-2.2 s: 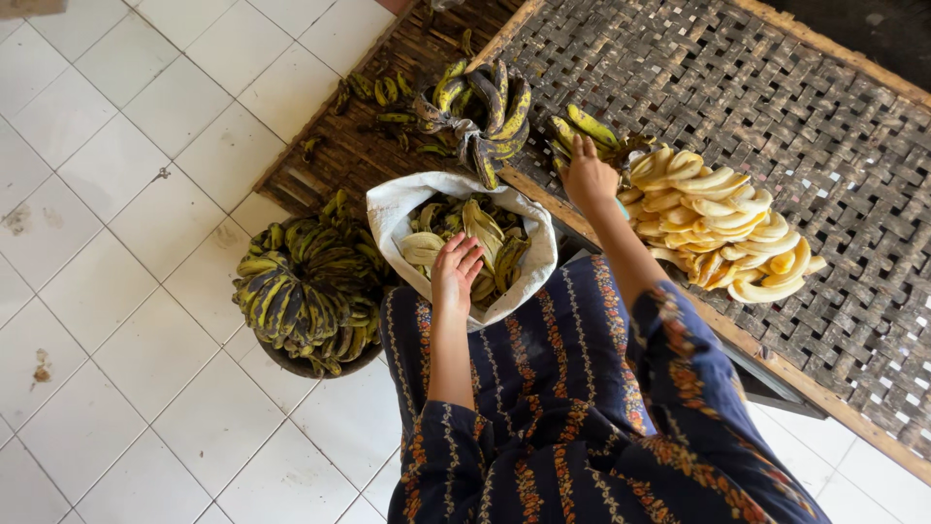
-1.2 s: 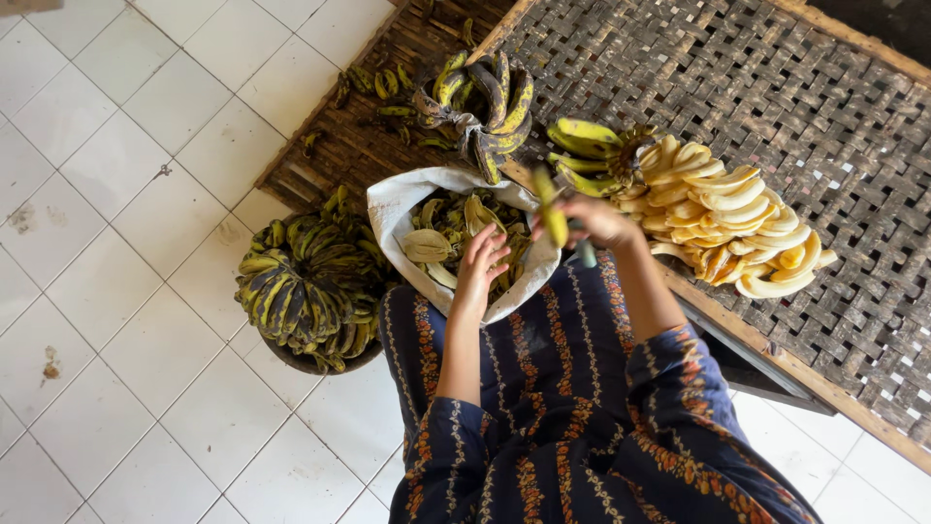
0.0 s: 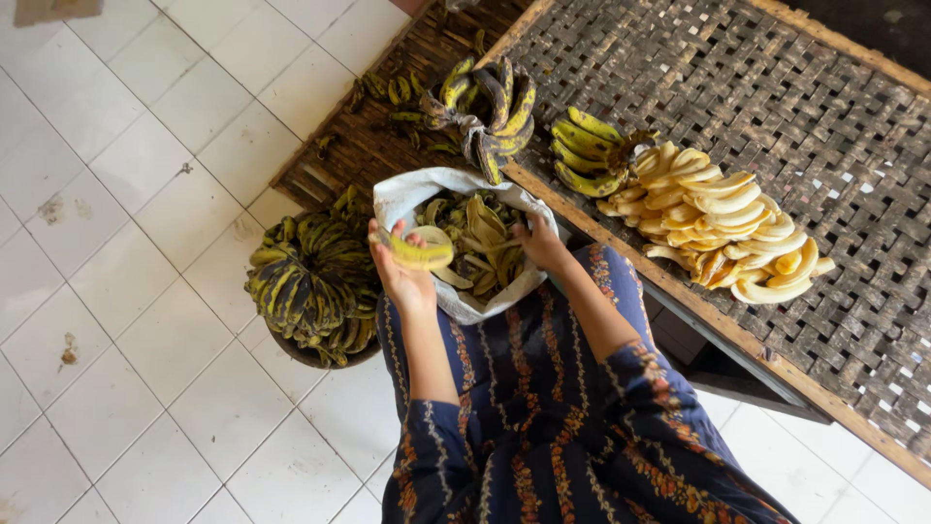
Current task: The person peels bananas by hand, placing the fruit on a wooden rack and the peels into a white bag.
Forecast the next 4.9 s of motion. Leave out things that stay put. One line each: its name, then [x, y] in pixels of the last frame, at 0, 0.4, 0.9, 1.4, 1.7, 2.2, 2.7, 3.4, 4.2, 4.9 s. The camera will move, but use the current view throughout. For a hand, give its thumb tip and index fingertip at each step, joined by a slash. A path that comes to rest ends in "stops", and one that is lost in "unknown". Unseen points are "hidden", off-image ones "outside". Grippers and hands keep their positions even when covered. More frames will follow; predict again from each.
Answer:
small knife with teal handle: [482, 251] [478, 261] [518, 259] [525, 256] [484, 259] [487, 274] [493, 250] [514, 246] [474, 284] [516, 276]
yellow-green banana: [415, 252] [456, 255] [468, 251] [465, 278] [450, 268] [458, 270] [459, 266] [480, 286] [448, 277] [467, 281]
left hand: [383, 247]/[382, 226] [449, 235]/[440, 218] [453, 244]/[446, 224] [470, 246]/[473, 225] [429, 238]/[436, 223] [439, 244]/[449, 243] [445, 242]/[457, 237] [478, 237]/[496, 232] [423, 254]/[429, 250] [449, 253]/[468, 236]
right hand: [510, 224]/[528, 221] [475, 267]/[481, 259] [497, 235]/[494, 246] [520, 234]/[515, 246] [502, 262]/[516, 224] [469, 283]/[470, 269] [494, 259]/[494, 235] [505, 247]/[503, 247] [479, 292]/[463, 272] [484, 273]/[471, 244]

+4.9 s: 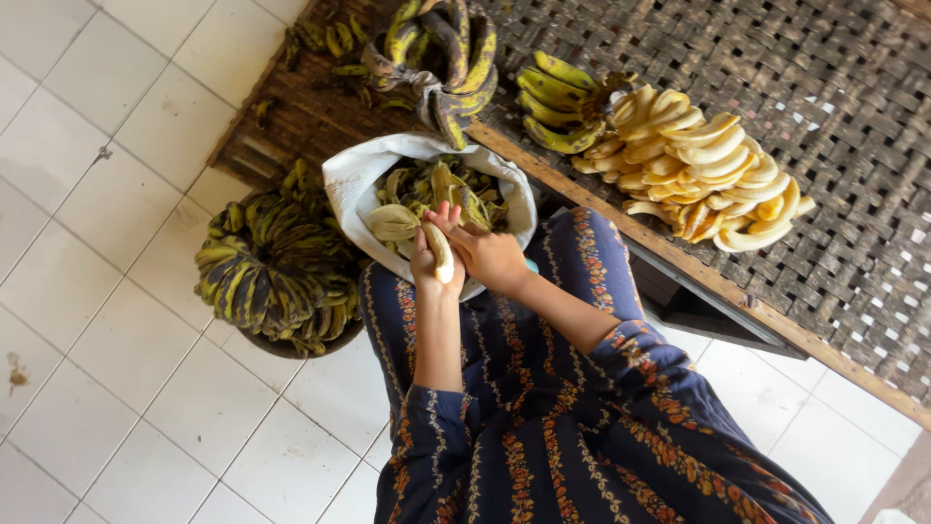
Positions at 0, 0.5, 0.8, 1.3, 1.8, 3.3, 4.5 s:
small knife with teal handle: [487, 250] [503, 261] [694, 216] [784, 240] [798, 234] [870, 196] [828, 279]
small bunch of green-yellow bananas: [564, 105] [564, 105] [564, 105] [564, 105] [572, 84] [544, 89] [506, 139]
yellow-green banana: [438, 252] [465, 260] [614, 212] [721, 235] [734, 232] stops
left hand: [415, 225]/[433, 205] [451, 224]/[466, 230] [510, 220]/[506, 219] [444, 202]/[404, 171] [617, 108]/[603, 71] [574, 154]/[585, 136] [533, 149]/[524, 136]
right hand: [453, 247]/[436, 217] [483, 282]/[475, 248] [647, 226]/[655, 215] [741, 258]/[767, 229] [750, 249]/[767, 230] [675, 183]/[672, 118] [817, 296]/[839, 279]

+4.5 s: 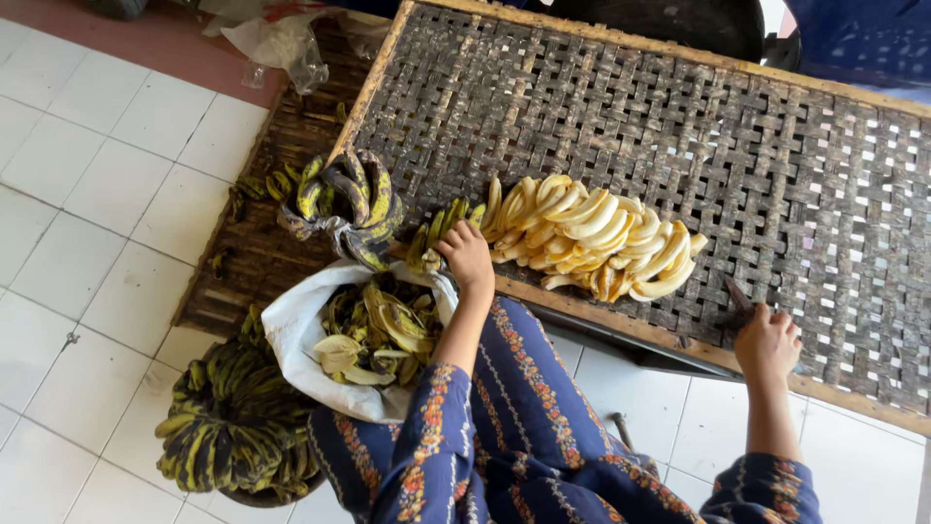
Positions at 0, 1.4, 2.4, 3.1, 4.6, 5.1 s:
small knife with teal handle: [743, 307] [379, 311] [384, 323] [418, 288] hidden [388, 323]
small bunch of green-yellow bananas: [441, 237] [419, 249] stops
left hand: [468, 239]/[458, 230] [389, 325]/[371, 307] [331, 322]/[355, 312] [372, 310]/[364, 281] [354, 311]/[366, 297] [356, 302]/[368, 299]
right hand: [747, 323]/[760, 304] [387, 315]/[385, 284] [376, 332]/[382, 306] [416, 285]/[410, 293] [379, 329]/[369, 312] [391, 340]/[384, 312]

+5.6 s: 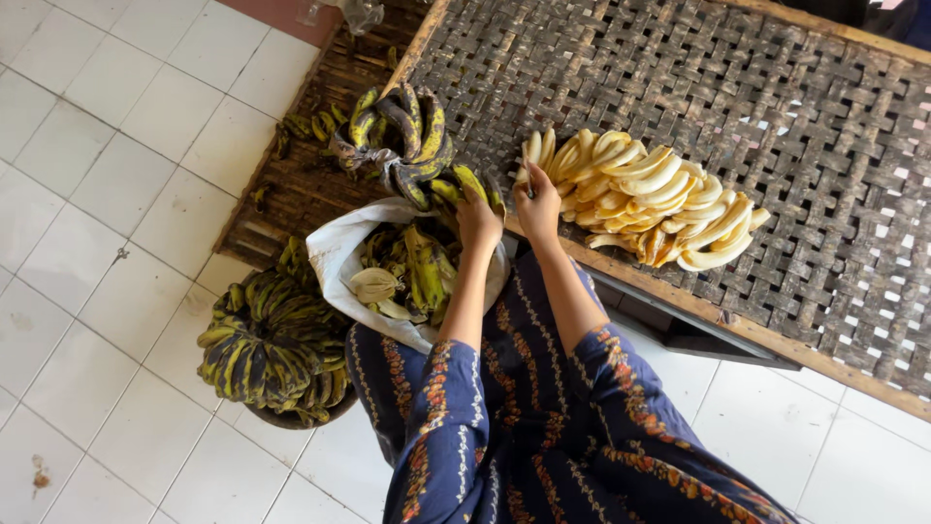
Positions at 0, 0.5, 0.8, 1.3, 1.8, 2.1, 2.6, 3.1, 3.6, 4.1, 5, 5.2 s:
small knife with teal handle: [528, 182] [535, 224] [520, 194] [516, 188] [511, 181] [490, 200] [451, 236] [408, 277] [420, 259] [484, 285] [438, 270] [429, 273]
small bunch of green-yellow bananas: [465, 196] [469, 209] [466, 213] [469, 240] [454, 253] [450, 250] stops
thick yellow banana with dark spots: [471, 186] [499, 183] [496, 183] [458, 214] [422, 251] [424, 259] [372, 278] [387, 280] [395, 283] [328, 292] [411, 281] [407, 284]
blackened green banana: hidden hidden hidden [504, 215] [504, 189] stops
left hand: [500, 210]/[463, 185] [504, 193]/[491, 194] [512, 199]/[485, 190] [432, 199]/[464, 200] [389, 236]/[428, 235] [388, 251]/[418, 241] [392, 276]/[371, 268] [411, 281]/[393, 260] [408, 284]/[402, 265] [313, 293]/[312, 274] [424, 288]/[408, 265] [418, 282]/[410, 263]
right hand: [523, 190]/[527, 167] [544, 187]/[540, 181] [513, 194]/[519, 188] [505, 200]/[512, 206] [494, 203]/[500, 180] [458, 256]/[476, 239] [432, 244]/[449, 206] [417, 285]/[415, 240] [419, 263]/[424, 247] [449, 246]/[442, 240] [423, 278]/[421, 272] [422, 279]/[425, 275]

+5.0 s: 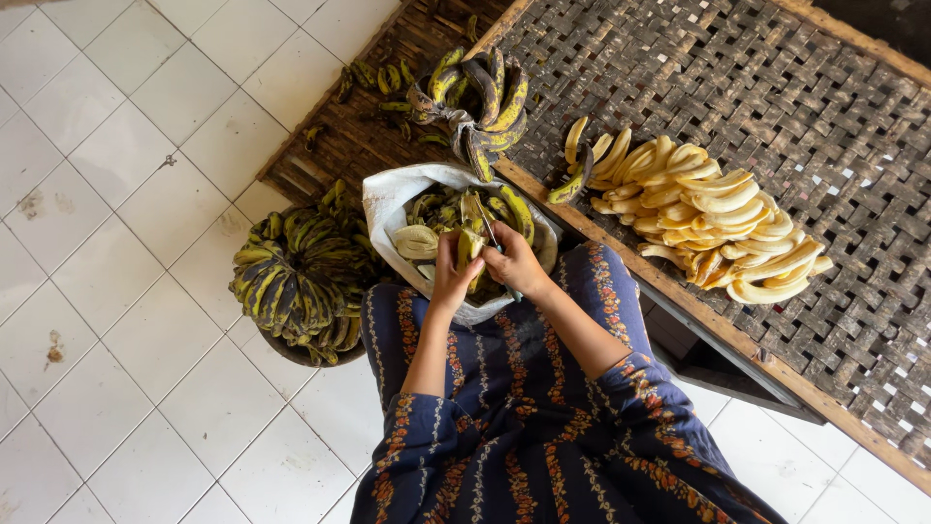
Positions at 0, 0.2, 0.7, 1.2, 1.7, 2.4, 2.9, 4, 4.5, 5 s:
small knife with teal handle: [496, 245] [489, 246] [532, 237] [482, 258] [488, 246] hidden hidden [496, 254] [508, 277] [507, 275]
thick yellow banana with dark spots: [467, 250] [464, 252] [437, 247] [442, 267] [456, 264] [443, 261] [443, 254] [456, 270] [456, 268] [430, 268]
left hand: [480, 259]/[467, 234] [474, 252]/[469, 233] [405, 228]/[413, 221] [409, 242]/[415, 236] [462, 260]/[455, 219] [426, 236]/[433, 231] [427, 241]/[439, 233] [464, 246]/[469, 246] [480, 262]/[480, 264] [437, 238]/[441, 240]
right hand: [480, 249]/[478, 243] [480, 250]/[485, 246] [529, 222]/[526, 222] [464, 259]/[464, 257] [471, 255]/[468, 256] [457, 272]/[468, 257] [496, 230]/[497, 230] [477, 248]/[482, 244] [490, 235]/[485, 248] [487, 238]/[480, 243]

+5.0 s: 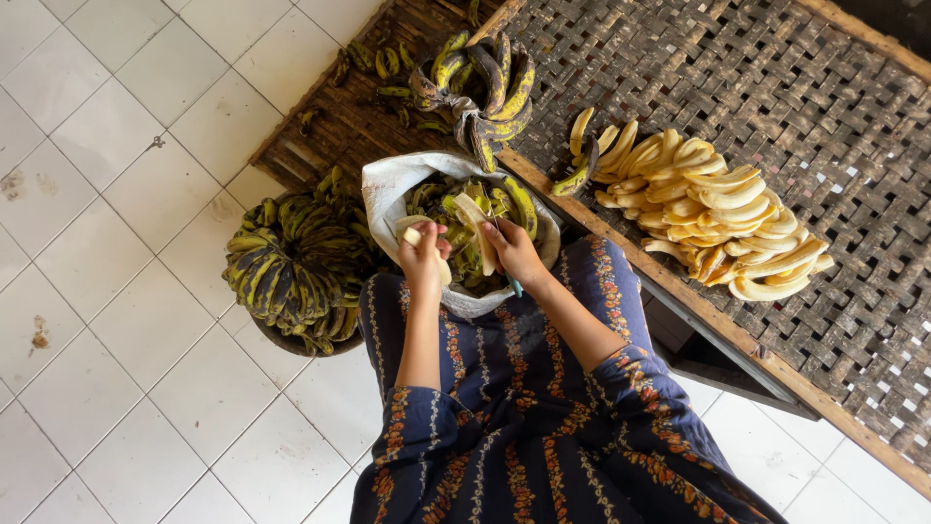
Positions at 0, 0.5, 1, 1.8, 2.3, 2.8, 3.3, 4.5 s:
small knife with teal handle: [506, 262] [505, 255] [505, 257] [522, 242] [487, 275] [441, 270] [441, 267] [456, 254]
thick yellow banana with dark spots: [428, 253] [419, 251] [437, 239] [439, 242] [453, 253] [413, 247] [422, 250] [433, 257]
left hand: [435, 224]/[439, 225] [423, 222]/[428, 224] [460, 226]/[460, 230] [451, 235]/[449, 212] [442, 213]/[452, 203] [385, 222]/[391, 218] [393, 227]/[398, 217] [415, 232]/[423, 229]
right hand: [486, 224]/[479, 229] [485, 225]/[479, 228] [480, 230]/[476, 234] [515, 205]/[507, 214] [464, 244]/[462, 267] [441, 280]/[428, 253] [442, 273]/[432, 266] [444, 259]/[437, 238]

